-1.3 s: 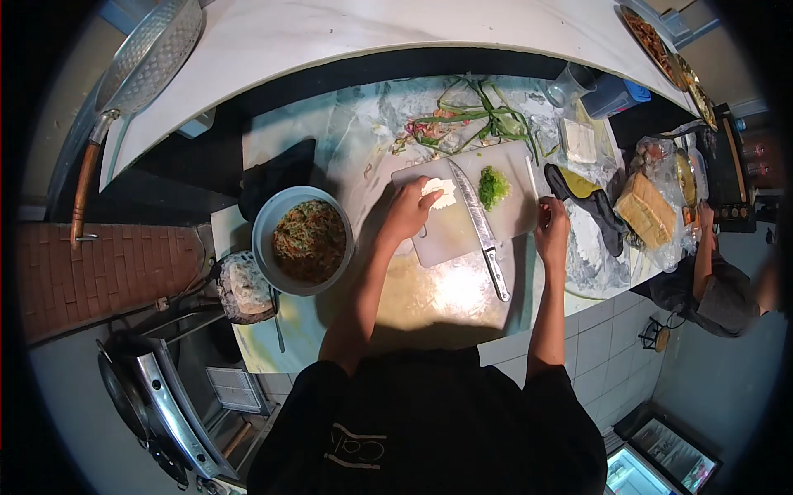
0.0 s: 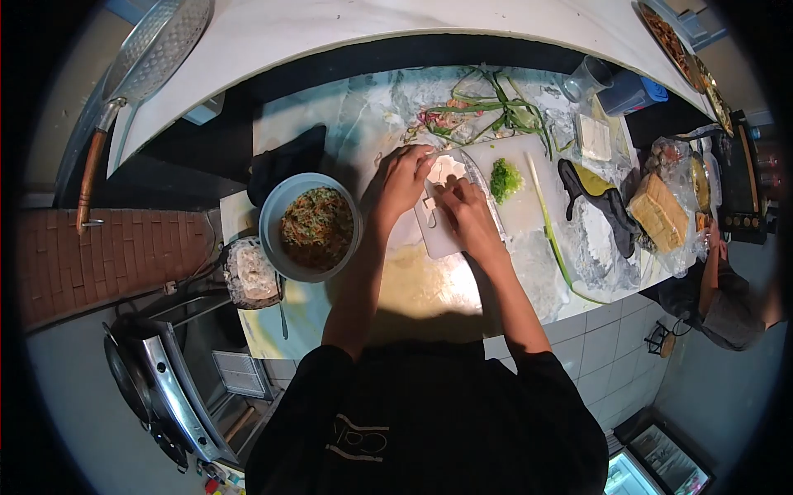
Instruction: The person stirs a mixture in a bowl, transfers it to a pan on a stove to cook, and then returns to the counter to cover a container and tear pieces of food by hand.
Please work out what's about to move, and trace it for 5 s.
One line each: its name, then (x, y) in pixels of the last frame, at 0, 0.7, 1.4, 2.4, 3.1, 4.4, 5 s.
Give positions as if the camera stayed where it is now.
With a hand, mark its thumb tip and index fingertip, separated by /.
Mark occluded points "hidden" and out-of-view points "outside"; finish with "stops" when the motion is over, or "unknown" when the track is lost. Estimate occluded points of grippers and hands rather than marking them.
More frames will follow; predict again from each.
left hand: (435, 158)/(432, 147) (424, 180)/(419, 166) (437, 185)/(424, 167) (438, 176)/(426, 170) (441, 178)/(426, 165) (428, 194)/(425, 188) (372, 304)/(378, 294)
right hand: (454, 206)/(442, 188) (455, 183)/(458, 178) (463, 175)/(470, 164) (462, 175)/(467, 164) (458, 177)/(462, 167) (470, 190)/(470, 184) (389, 266)/(388, 258)

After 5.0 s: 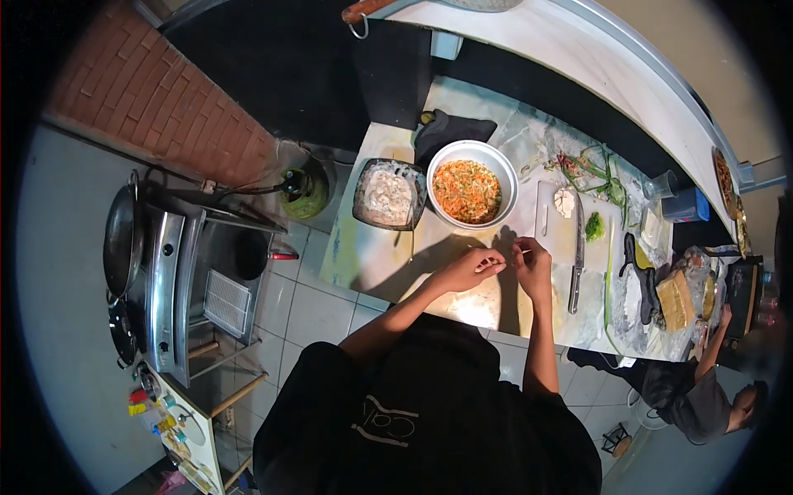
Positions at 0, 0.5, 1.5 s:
left hand: (502, 265)/(503, 261) (461, 289)/(468, 278) (565, 266)/(564, 260)
right hand: (518, 244)/(518, 238) (520, 257)/(522, 251) (577, 281)/(583, 277)

